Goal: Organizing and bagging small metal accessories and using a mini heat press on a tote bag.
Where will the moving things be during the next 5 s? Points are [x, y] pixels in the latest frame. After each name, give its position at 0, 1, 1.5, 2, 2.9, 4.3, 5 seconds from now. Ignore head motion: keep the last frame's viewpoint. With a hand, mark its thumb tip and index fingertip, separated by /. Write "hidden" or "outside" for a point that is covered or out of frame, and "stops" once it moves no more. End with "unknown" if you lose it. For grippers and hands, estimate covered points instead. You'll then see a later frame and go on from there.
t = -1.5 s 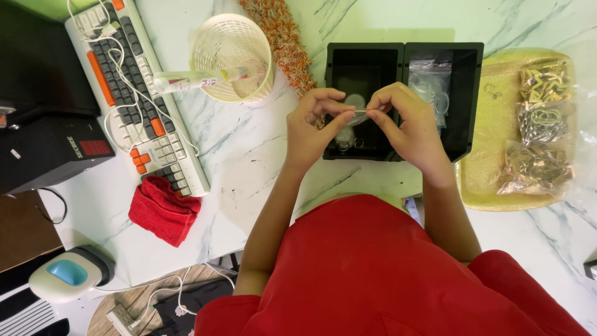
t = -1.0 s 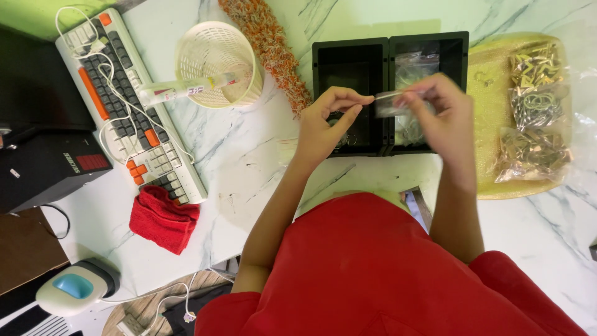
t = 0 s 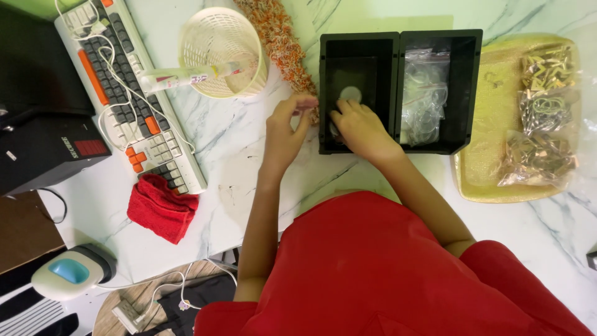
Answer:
small clear zip bag: hidden [281, 127] [283, 120] [306, 128] [300, 126] [305, 121] [299, 121]
clear round keychain with metal ring: hidden hidden [336, 110] [318, 108] [321, 116] [318, 110] [327, 101]
left hand: [308, 112]/[312, 98] [291, 131]/[283, 114] [280, 118]/[283, 104] [303, 133]/[290, 104] [310, 128]/[302, 126] [320, 130]/[299, 105] [313, 126]/[286, 98]
right hand: [341, 135]/[336, 119] [334, 132]/[333, 113] [341, 118]/[337, 105] [323, 114]/[316, 110] [313, 128]/[318, 120] [318, 116]/[321, 113] [334, 97]/[336, 90]

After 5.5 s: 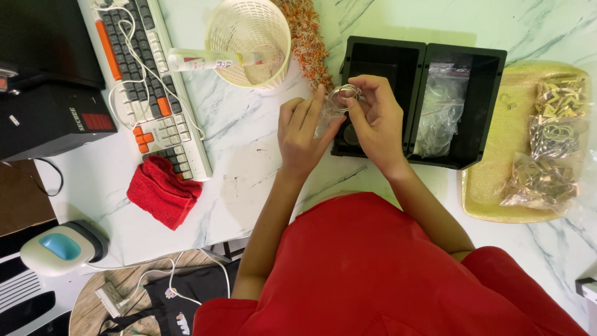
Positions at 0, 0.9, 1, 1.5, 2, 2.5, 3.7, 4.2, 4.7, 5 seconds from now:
small clear zip bag: [330, 108] [328, 111] [328, 114] [326, 118] [330, 110] [341, 111] [343, 123] [349, 120] [383, 111] [429, 105]
clear round keychain with metal ring: [345, 97] [332, 103] [331, 107] [333, 111] [331, 110] [342, 112] hidden hidden hidden hidden
left hand: [340, 117]/[320, 86] [339, 115]/[319, 86] [338, 116]/[321, 87] [328, 112]/[323, 90] [316, 103]/[315, 96] [332, 114]/[329, 101] [339, 131]/[326, 123] [346, 122]/[331, 113] [373, 112]/[360, 104] [404, 105]/[390, 97]
right hand: [349, 99]/[353, 81] [339, 107]/[346, 96] [337, 109]/[341, 99] [344, 103]/[344, 94] [349, 107]/[351, 92] [356, 106]/[359, 94] [352, 117]/[353, 100] [355, 119]/[360, 100] [388, 115]/[398, 95] [426, 109]/[431, 95]

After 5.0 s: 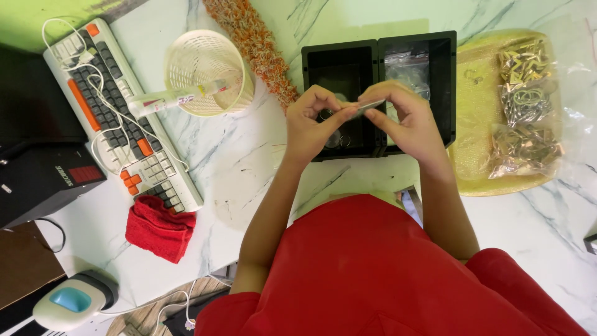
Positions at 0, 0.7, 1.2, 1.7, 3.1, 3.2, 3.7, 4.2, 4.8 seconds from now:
small clear zip bag: [369, 107] [398, 78] [391, 85] stops
small clear zip bag: hidden hidden [272, 150] [264, 144] [280, 114] [279, 110] [285, 127] [286, 134] [286, 135]
left hand: [350, 111]/[335, 106] [313, 103]/[313, 100] [275, 154]/[270, 137] [265, 149]/[262, 143] [277, 128]/[279, 120] [277, 129]/[279, 122] [284, 135]/[276, 115] [302, 139]/[272, 109] [306, 138]/[278, 108]
right hand: [369, 111]/[370, 98] [397, 76]/[411, 48] [281, 144]/[272, 137] [273, 147]/[265, 140] [287, 131]/[296, 128] [288, 129]/[294, 127] [295, 118]/[302, 118] [298, 122]/[306, 124] [297, 125]/[304, 124]

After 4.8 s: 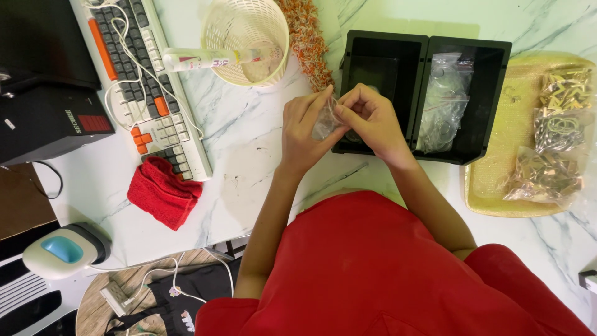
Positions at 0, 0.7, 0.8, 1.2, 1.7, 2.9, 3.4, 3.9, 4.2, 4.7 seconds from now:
small clear zip bag: [327, 118] [330, 114] [329, 114] [327, 113] [325, 113] [335, 109] [335, 112] [334, 105] [334, 109] [338, 113]
clear round keychain with metal ring: hidden [361, 99] [361, 99] [358, 101] [359, 107] [343, 103] [338, 108] [335, 107] [333, 110] hidden
left hand: [348, 125]/[329, 88] [345, 124]/[328, 84] [344, 124]/[327, 85] [342, 125]/[324, 85] [341, 125]/[322, 84] [345, 117]/[331, 82] [343, 117]/[330, 81] [330, 109]/[324, 84] [320, 105]/[320, 97] [336, 115]/[331, 103]
right hand: [339, 110]/[347, 110] [368, 109]/[358, 89] [368, 111]/[357, 93] [361, 117]/[361, 94] [358, 110]/[363, 88] [344, 103]/[357, 90] [339, 108]/[343, 91] [348, 105]/[351, 89] [347, 107]/[352, 91] [348, 114]/[352, 109]

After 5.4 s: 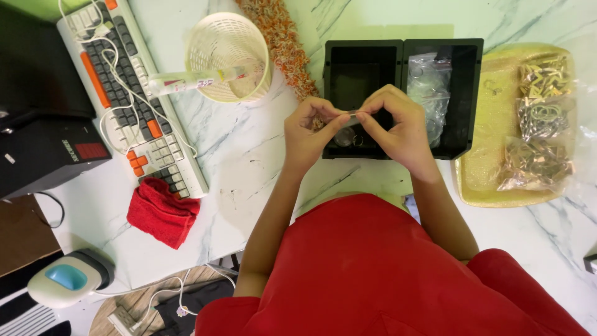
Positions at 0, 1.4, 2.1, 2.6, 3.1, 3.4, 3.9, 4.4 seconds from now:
small clear zip bag: [350, 118] [421, 90] stops
small clear zip bag: hidden [292, 129] [290, 123] [294, 125] [297, 119] [307, 107] [310, 119] [314, 135]
left hand: [344, 118]/[334, 112] [296, 136]/[289, 118] [290, 130]/[283, 120] [291, 129]/[285, 123] [301, 128]/[289, 123] [301, 123]/[298, 119] [305, 127]/[298, 127] [333, 145]/[318, 110]
right hand: [360, 116]/[368, 115] [302, 138]/[297, 134] [302, 128]/[297, 120] [304, 128]/[304, 120] [306, 126]/[309, 119] [308, 129]/[315, 124] [321, 116]/[328, 113] [325, 122]/[331, 115]

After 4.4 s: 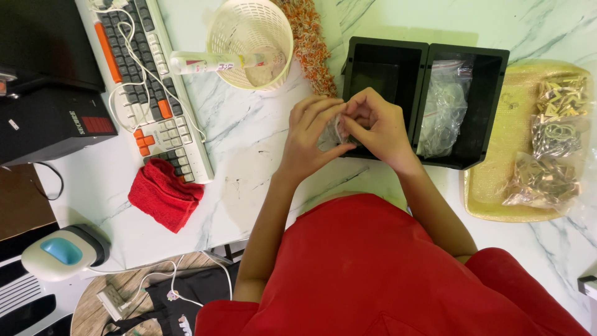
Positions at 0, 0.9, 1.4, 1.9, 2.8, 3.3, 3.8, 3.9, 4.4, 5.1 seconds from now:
small clear zip bag: [333, 131] [333, 131] [332, 126] [329, 125] [329, 125] [329, 125] [328, 123] [329, 121] [333, 114] [325, 112]
clear round keychain with metal ring: hidden hidden hidden hidden [360, 115] [356, 122] [371, 98] [367, 99] [339, 109] [326, 112]
left hand: [352, 143]/[341, 106] [352, 145]/[342, 108] [347, 141]/[335, 101] [345, 140]/[332, 100] [344, 139]/[331, 100] [345, 141]/[332, 101] [343, 138]/[329, 99] [344, 137]/[329, 97] [345, 128]/[330, 91] [338, 122]/[322, 89]
right hand: [344, 119]/[351, 111] [353, 116]/[358, 111] [365, 134]/[351, 120] [363, 139]/[353, 123] [363, 125]/[360, 122] [362, 132]/[360, 110] [364, 104]/[377, 83] [360, 104]/[376, 84] [352, 108]/[345, 90] [338, 121]/[339, 114]

